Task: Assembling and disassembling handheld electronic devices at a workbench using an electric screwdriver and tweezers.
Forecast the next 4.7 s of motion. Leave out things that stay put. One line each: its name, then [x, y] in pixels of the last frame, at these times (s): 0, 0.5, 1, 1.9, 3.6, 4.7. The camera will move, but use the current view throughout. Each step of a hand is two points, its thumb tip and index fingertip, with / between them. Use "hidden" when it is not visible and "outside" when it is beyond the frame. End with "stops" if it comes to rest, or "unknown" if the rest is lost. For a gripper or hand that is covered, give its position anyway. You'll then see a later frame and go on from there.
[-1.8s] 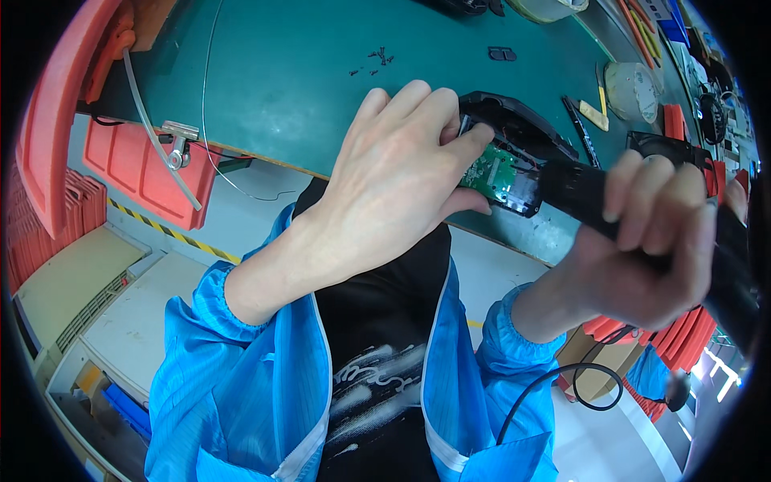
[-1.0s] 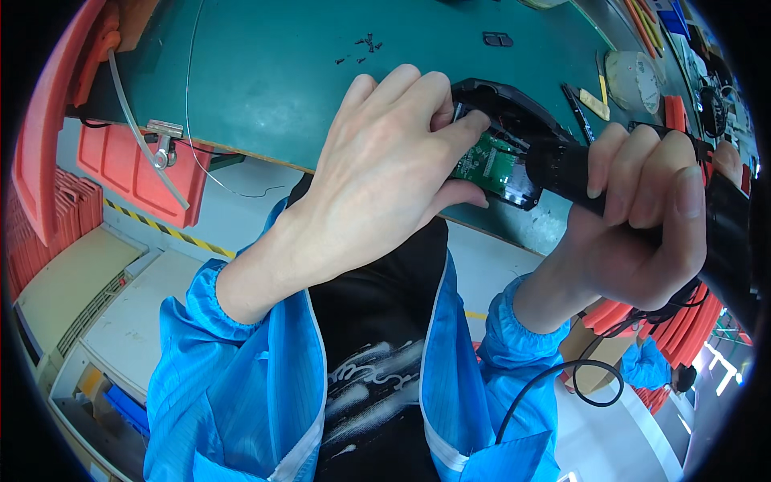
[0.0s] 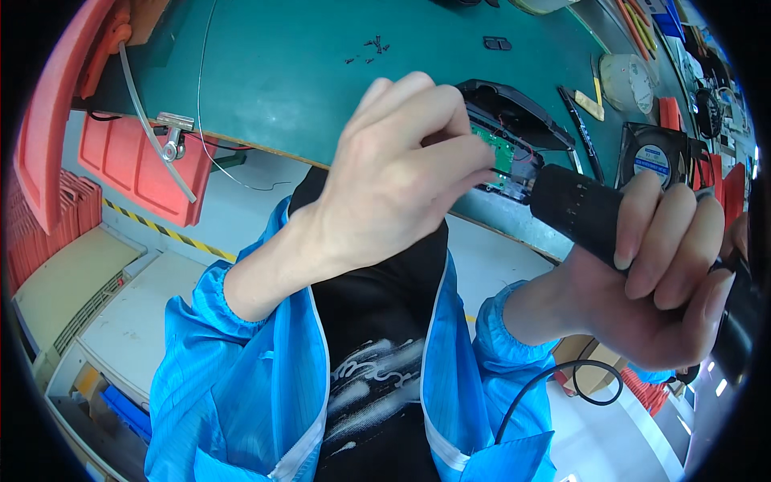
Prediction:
black electric screwdriver: [669, 251] [656, 242] [647, 239] [672, 244] [661, 251] [643, 251]
left hand: [470, 177]/[478, 146] [448, 162]/[460, 109] [460, 194]/[480, 123] [451, 162]/[460, 138] [469, 184]/[480, 146] [458, 195]/[479, 120]
right hand: [711, 298]/[750, 237] [663, 252]/[703, 190] [654, 227]/[693, 169] [712, 289]/[746, 237] [702, 303]/[735, 247] [661, 262]/[700, 212]

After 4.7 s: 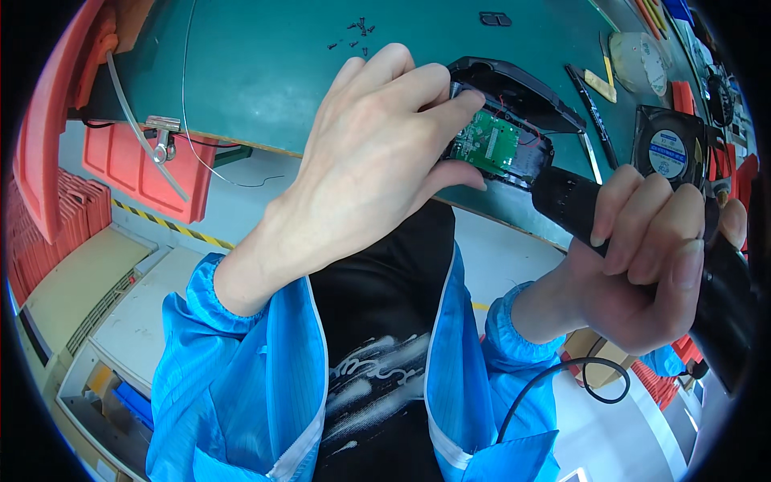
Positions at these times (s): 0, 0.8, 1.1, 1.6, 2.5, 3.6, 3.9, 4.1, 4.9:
black electric screwdriver: [663, 253] [662, 268] [662, 251] [653, 245] [707, 276] hidden hidden hidden hidden
green circuit board: [487, 141] [487, 141] [487, 141] [487, 141] [487, 141] [484, 142] [484, 138] [495, 130] [536, 96]
left hand: [460, 184]/[478, 101] [462, 182]/[480, 104] [462, 181]/[479, 103] [462, 181]/[480, 103] [464, 170]/[479, 139] [426, 221]/[463, 178] [425, 216]/[459, 173] [420, 192]/[449, 150] [461, 100]/[487, 53]
right hand: [682, 266]/[727, 210] [697, 281]/[734, 214] [702, 286]/[737, 223] [689, 261]/[723, 201] unknown

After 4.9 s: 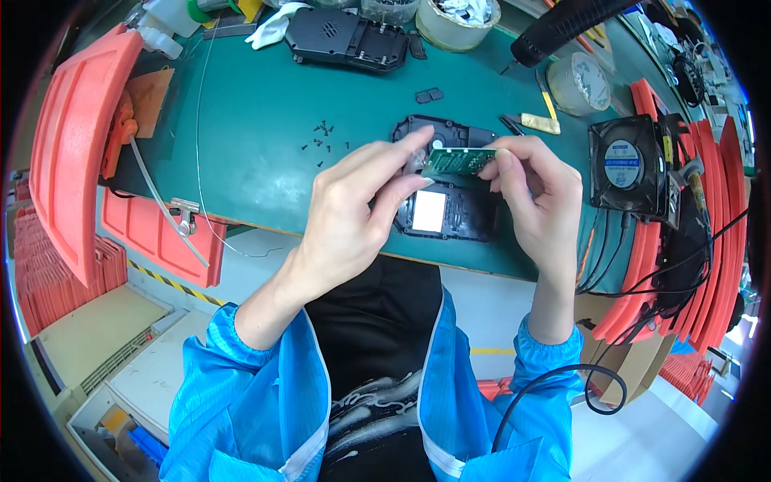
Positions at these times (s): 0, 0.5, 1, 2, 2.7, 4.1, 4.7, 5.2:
green circuit board: [461, 160] [452, 154] [449, 151] [448, 149] hidden [456, 167] stops
left hand: [409, 174]/[424, 130] [415, 174]/[416, 128] [409, 172]/[411, 124] [412, 163]/[413, 118] [424, 183]/[427, 160] [432, 185]/[432, 166] unknown
right hand: [500, 153]/[489, 151] [507, 88]/[495, 86] [429, 35]/[431, 28] [442, 30]/[439, 21] outside outside outside outside

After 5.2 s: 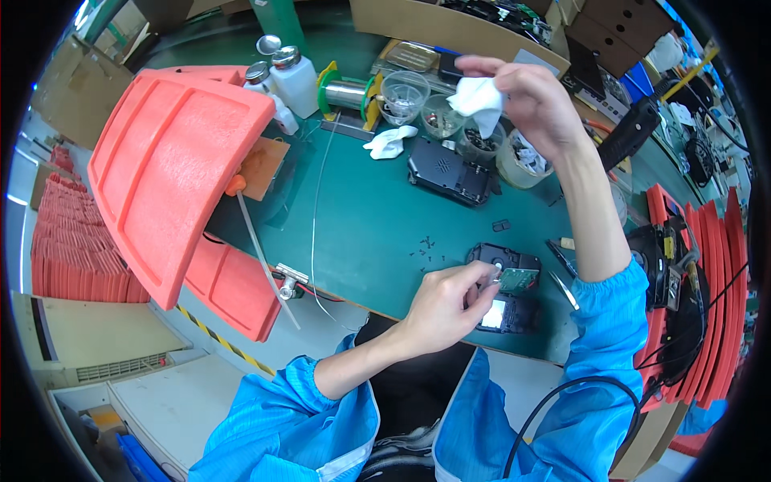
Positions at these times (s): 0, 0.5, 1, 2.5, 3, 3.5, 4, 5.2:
green circuit board: [518, 280] hidden hidden [494, 263] [494, 269] [500, 266] [505, 270] [514, 288]
white cleaning cloth: [477, 102] [361, 65] [282, 54] [507, 281] [518, 272] [509, 288] [581, 206] hidden
left hand: [495, 287]/[496, 273] [496, 292]/[497, 282] [494, 296]/[492, 290] [477, 279]/[477, 266] [478, 284]/[480, 272] [480, 279]/[479, 271] [479, 283]/[477, 276] [492, 289]/[500, 272]
right hand: [488, 65]/[483, 87] [316, 49]/[324, 52] [301, 59]/[296, 58] [484, 316]/[500, 282] [490, 315]/[508, 278] [493, 325]/[504, 289] [569, 221]/[582, 203] [533, 288]/[530, 280]

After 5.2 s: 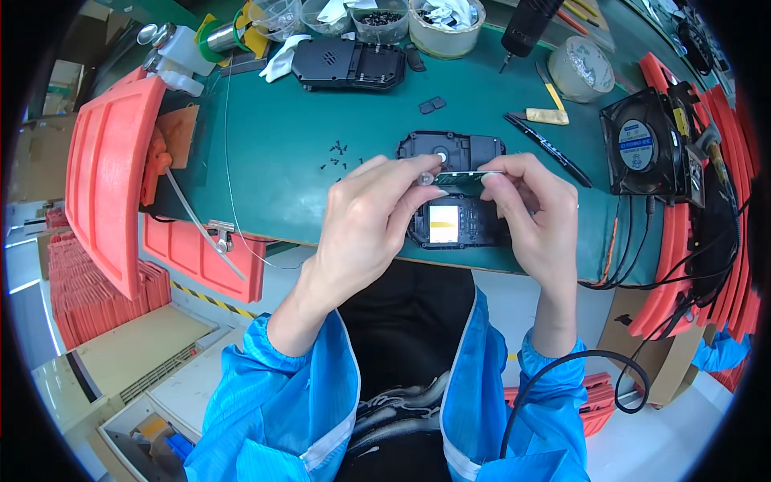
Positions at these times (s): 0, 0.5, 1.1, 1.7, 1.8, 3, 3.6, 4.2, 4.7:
green circuit board: [461, 182] [471, 189] [462, 205] [453, 226] [453, 226] [451, 219] [449, 220] [452, 214] [452, 209]
left hand: [430, 188]/[433, 164] [441, 197]/[448, 179] [434, 227]/[448, 186] [433, 258]/[446, 221] [431, 253]/[445, 219] [406, 240]/[412, 189] [423, 259]/[444, 214] [421, 255]/[428, 198] [432, 261]/[457, 216]
right hand: [490, 179]/[485, 168] [494, 192]/[492, 180] [489, 252]/[508, 214] [490, 254]/[488, 219] [490, 254]/[480, 218] [491, 253]/[479, 216] [491, 255]/[479, 215] [497, 246]/[475, 222] [492, 247]/[474, 218]

